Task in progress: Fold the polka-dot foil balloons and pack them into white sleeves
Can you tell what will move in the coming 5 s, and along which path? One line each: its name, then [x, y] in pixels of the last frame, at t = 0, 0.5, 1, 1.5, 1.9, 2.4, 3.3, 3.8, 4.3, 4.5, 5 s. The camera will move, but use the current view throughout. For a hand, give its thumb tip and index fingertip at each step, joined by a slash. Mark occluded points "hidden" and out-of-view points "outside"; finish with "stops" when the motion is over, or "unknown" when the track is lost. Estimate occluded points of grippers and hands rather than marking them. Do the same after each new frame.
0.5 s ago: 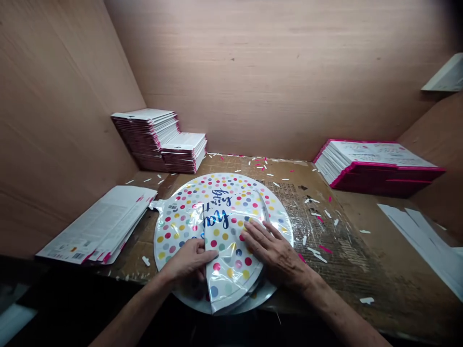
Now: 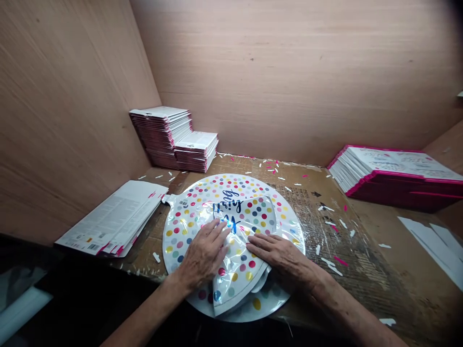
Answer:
polka-dot foil birthday balloon: [242, 249] [236, 221] [242, 220] [236, 239] [229, 219] [224, 215] [257, 269] [280, 290] [264, 312] [265, 312] [252, 269]
white cardboard sleeve: [110, 215] [110, 215] [110, 215] [110, 215] [110, 215] [110, 215] [122, 210] [202, 211] [234, 229] [234, 230] [233, 215]
left hand: [227, 250]/[233, 232] [214, 234]/[210, 219] [224, 227]/[224, 215] [217, 245]/[236, 236] [215, 222]/[210, 214] [225, 222]/[214, 207] [132, 218]/[128, 224] [176, 221]/[182, 221] [234, 249]/[232, 242] [229, 244]/[228, 246] [230, 233]/[230, 240]
right hand: [262, 261]/[247, 249] [247, 217]/[258, 229] [234, 234]/[230, 227] [261, 249]/[249, 247] [244, 212]/[249, 219] [230, 209]/[233, 203] [252, 244]/[260, 255] [279, 267]/[272, 270] [259, 278]/[255, 284] [259, 278]/[256, 284] [256, 244]/[258, 232]

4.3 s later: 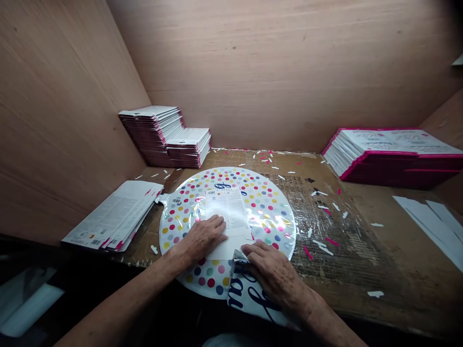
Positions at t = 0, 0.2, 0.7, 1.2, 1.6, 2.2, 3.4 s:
polka-dot foil birthday balloon: [253, 292] [254, 292] [243, 255] [243, 239] [245, 244] hidden hidden
white cardboard sleeve: [226, 220] [227, 220] [224, 206] [222, 191] [230, 196] [237, 213] [261, 252]
left hand: [226, 237]/[225, 232] [222, 234]/[221, 236] [222, 223]/[222, 229] [233, 223]/[217, 205] [210, 221]/[235, 214] [219, 213]/[257, 220] [265, 257]/[270, 240]
right hand: [249, 262]/[246, 268] [249, 262]/[247, 268] [247, 232]/[249, 220] [252, 215]/[253, 214] [253, 264]/[245, 247] [237, 243]/[231, 233] [263, 273]/[272, 273]

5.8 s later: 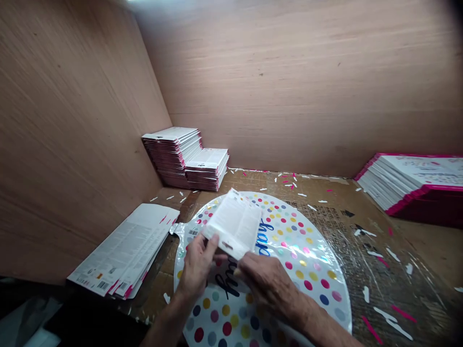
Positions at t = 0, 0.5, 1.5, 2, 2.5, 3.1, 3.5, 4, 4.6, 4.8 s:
polka-dot foil birthday balloon: [268, 246] [268, 246] [279, 258] [272, 261] [259, 273] [264, 262] [274, 277] [271, 276] [289, 270] [286, 269]
white cardboard sleeve: [234, 224] [208, 155] stops
left hand: [221, 231]/[220, 230] [192, 175]/[192, 181] [193, 270]/[195, 260] [192, 229]/[193, 226] [196, 222]/[199, 211] [234, 210]/[234, 198] outside [256, 192]/[257, 195] [274, 245]/[260, 221] [280, 277]/[262, 241]
right hand: [237, 277]/[240, 286] [291, 258]/[286, 253] [201, 230]/[205, 233] [209, 230]/[212, 236] [249, 226]/[252, 230] [281, 235]/[281, 252] [268, 229]/[270, 242] [293, 241]/[298, 256] [315, 228]/[316, 218] [270, 192]/[275, 193]

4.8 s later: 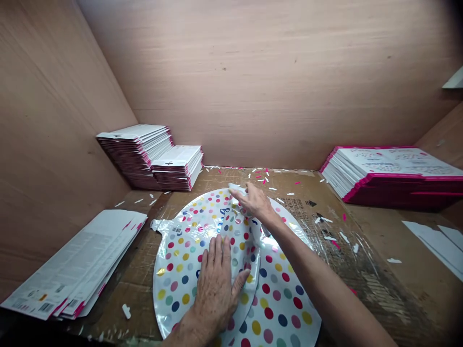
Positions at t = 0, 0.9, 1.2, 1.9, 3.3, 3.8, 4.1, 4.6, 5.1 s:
polka-dot foil birthday balloon: [247, 265] [247, 283] [257, 257] [281, 250] [261, 225] [251, 216] [260, 242] [259, 218] [259, 218]
left hand: [244, 273]/[228, 240] [217, 320]/[207, 337] [231, 286]/[218, 300] [266, 240]/[258, 244] [231, 210]/[249, 217] [233, 231]/[238, 232] [239, 261]/[249, 231] [233, 226]/[236, 218] [244, 215]/[241, 200]
right hand: [236, 190]/[244, 191] [253, 279]/[251, 255] [271, 282]/[269, 259] [255, 311]/[255, 286] [289, 220]/[277, 221] [288, 235]/[279, 215] [296, 246]/[281, 233] [290, 216]/[293, 228] [290, 217]/[293, 226]

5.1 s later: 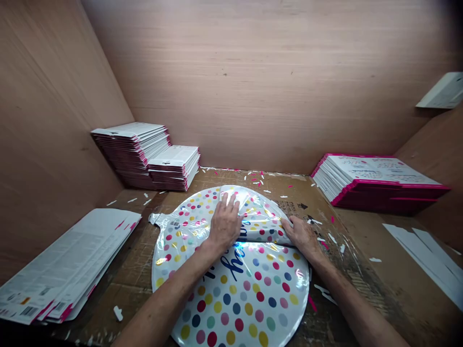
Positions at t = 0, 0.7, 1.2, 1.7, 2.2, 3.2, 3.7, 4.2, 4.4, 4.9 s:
polka-dot foil birthday balloon: [253, 220] [254, 214] [253, 214] [278, 208] [269, 229] [239, 288] [243, 274] [239, 281] [240, 282] [239, 278]
left hand: [239, 216]/[237, 202] [239, 211]/[231, 201] [247, 216]/[235, 202] [239, 203]/[232, 197] [253, 246]/[258, 255] [226, 311]/[220, 270] [221, 296]/[213, 289] [225, 276]/[233, 255] [231, 273]/[237, 253] [225, 266]/[236, 251]
right hand: [283, 219]/[286, 228] [270, 234]/[259, 216] [272, 234]/[260, 222] [315, 208]/[302, 198] [262, 268]/[265, 251] [227, 249]/[220, 234] [221, 245]/[222, 225] [268, 322]/[245, 281] [269, 303]/[247, 279] [265, 293]/[248, 279]

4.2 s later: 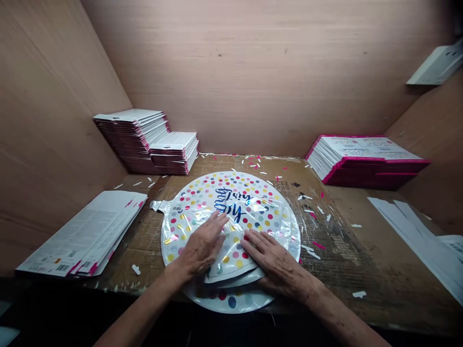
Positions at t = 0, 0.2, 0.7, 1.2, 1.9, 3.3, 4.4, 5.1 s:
polka-dot foil birthday balloon: [235, 243] [236, 244] [235, 240] [237, 212] [229, 215] [224, 219] [229, 244] [227, 220]
left hand: [222, 237]/[230, 222] [228, 236]/[233, 222] [222, 230]/[232, 220] [219, 221]/[216, 208] [212, 219]/[212, 205] [216, 214]/[211, 196] [207, 240]/[233, 237] [221, 224]/[211, 205]
right hand: [259, 273]/[240, 244] [260, 259]/[242, 243] [257, 251]/[243, 242] [252, 209]/[252, 216] [240, 210]/[248, 219] [233, 204]/[237, 205] [251, 257]/[242, 259] [240, 210]/[244, 215]

